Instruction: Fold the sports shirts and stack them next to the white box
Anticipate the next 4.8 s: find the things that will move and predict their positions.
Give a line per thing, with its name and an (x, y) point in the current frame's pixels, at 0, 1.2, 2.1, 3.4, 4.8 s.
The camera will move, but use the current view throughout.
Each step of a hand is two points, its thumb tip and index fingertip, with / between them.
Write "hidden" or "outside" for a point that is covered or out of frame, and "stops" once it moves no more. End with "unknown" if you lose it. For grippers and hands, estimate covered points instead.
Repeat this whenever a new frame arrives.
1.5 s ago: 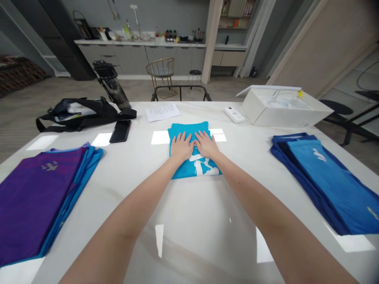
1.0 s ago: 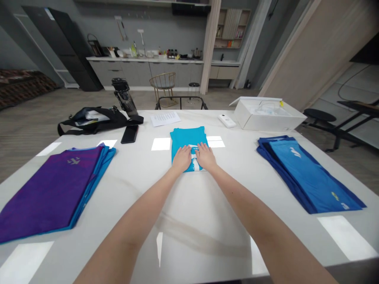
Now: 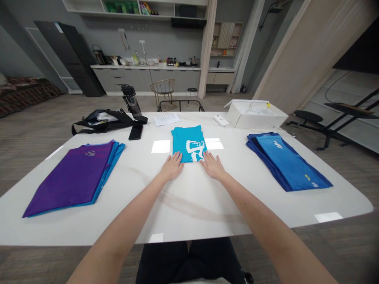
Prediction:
turquoise shirt with white graphic: (189, 144) (190, 157) (191, 183) (191, 184) (270, 144)
left hand: (183, 163)/(181, 155) (168, 183)/(172, 182) (170, 172)/(169, 168) (176, 157)/(172, 150) (253, 119)/(251, 116)
right hand: (201, 161)/(203, 153) (217, 177)/(213, 176) (209, 172)/(209, 172) (199, 154)/(201, 149) (346, 126)/(331, 126)

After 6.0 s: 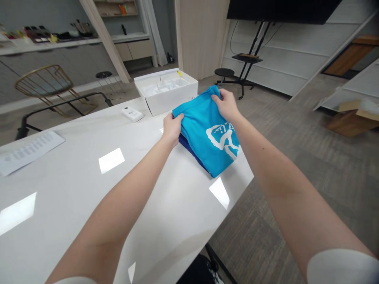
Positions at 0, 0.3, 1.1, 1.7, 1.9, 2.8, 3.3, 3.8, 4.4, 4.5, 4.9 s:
turquoise shirt with white graphic: (208, 131) (202, 135) (199, 136) (203, 136) stops
purple shirt with pink-striped sleeve: outside outside outside outside outside outside outside outside (101, 210) (102, 210) (114, 211)
left hand: (184, 115)/(183, 115) (176, 123)/(176, 124) (205, 143)/(202, 132) (183, 186)/(182, 173) (141, 206)/(143, 195) outside outside (63, 235)/(79, 223) (62, 241)/(60, 233) (68, 238)/(68, 226) (77, 209)/(88, 204)
right hand: (211, 95)/(212, 97) (199, 104)/(200, 107) (206, 131)/(204, 125) (199, 171)/(196, 164) (163, 184)/(161, 179) outside outside (48, 223)/(54, 226) (96, 225)/(97, 214) (94, 228)/(96, 222) (81, 245)/(86, 242)

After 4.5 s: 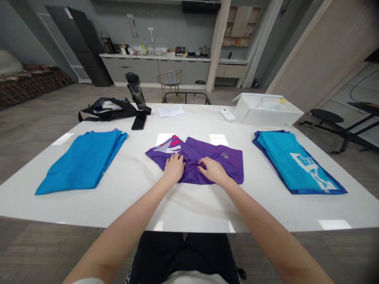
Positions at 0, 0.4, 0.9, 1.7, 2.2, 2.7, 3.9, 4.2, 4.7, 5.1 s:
purple shirt with pink-striped sleeve: (194, 161) (202, 163) (178, 163) (181, 171) (184, 171) (181, 159) (194, 157) (191, 153) (191, 141) (190, 137)
left hand: (184, 162)/(183, 157) (192, 151)/(196, 152) (167, 151)/(167, 149) (171, 154)/(171, 153) (178, 140)/(177, 146) (138, 140)/(137, 140) (180, 141)/(178, 136) (180, 133)/(176, 129) (174, 122)/(170, 119) (160, 126)/(163, 123)
right hand: (199, 166)/(199, 164) (196, 169)/(198, 169) (180, 191)/(183, 192) (189, 160)/(193, 160) (186, 156)/(184, 156) (227, 145)/(227, 147) (218, 142)/(217, 142) (203, 134)/(205, 132) (204, 124)/(206, 120) (227, 129)/(230, 129)

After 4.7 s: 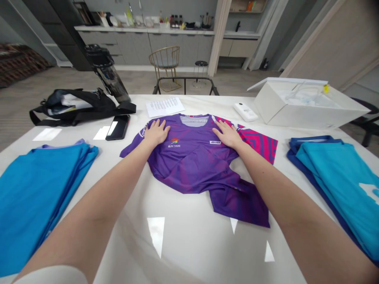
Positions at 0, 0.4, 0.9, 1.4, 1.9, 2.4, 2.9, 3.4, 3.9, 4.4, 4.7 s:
purple shirt with pink-striped sleeve: (197, 163) (196, 158) (198, 159) (199, 159) (195, 175) (195, 192) (196, 194) (199, 204) (200, 202) (199, 195) (199, 195)
left hand: (169, 126)/(164, 121) (148, 135)/(153, 128) (165, 140)/(166, 137) (194, 180)/(202, 169) (163, 269)/(168, 260) outside outside outside outside (179, 241)/(175, 209) unknown
right hand: (213, 129)/(215, 121) (250, 137)/(250, 135) (244, 142)/(243, 139) (233, 202)/(235, 201) (235, 238)/(229, 226) outside/(219, 277) outside/(277, 279) outside outside (237, 233)/(238, 204) (210, 204)/(208, 181)

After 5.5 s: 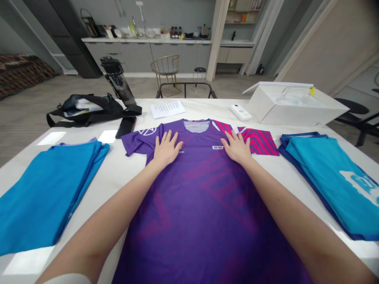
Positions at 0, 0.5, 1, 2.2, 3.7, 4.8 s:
left hand: (182, 142)/(177, 133) (179, 129)/(173, 122) (158, 132)/(161, 130) (129, 118)/(130, 115) (184, 128)/(179, 120) (199, 159)/(194, 147)
right hand: (223, 139)/(226, 132) (229, 128)/(233, 122) (224, 129)/(226, 125) (181, 149)/(183, 143) (224, 126)/(227, 120) (206, 155)/(211, 144)

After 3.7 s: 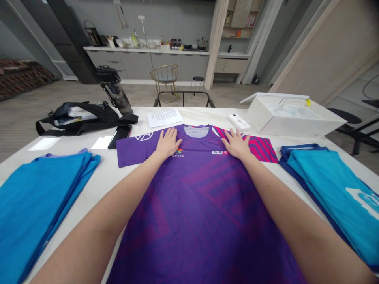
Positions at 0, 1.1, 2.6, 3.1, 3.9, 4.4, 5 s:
purple shirt with pink-striped sleeve: (200, 189) (200, 189) (200, 189) (200, 189) (200, 189) (200, 198) (204, 201)
left hand: (181, 138)/(176, 129) (197, 174)/(191, 159) outside (194, 282)/(190, 240) (217, 161)/(217, 154) (229, 135)/(229, 134) (231, 132)/(232, 133)
right hand: (222, 137)/(225, 130) (204, 168)/(209, 155) outside/(262, 272) (230, 278)/(226, 237) (234, 158)/(233, 152) (261, 140)/(255, 137) (257, 137)/(258, 141)

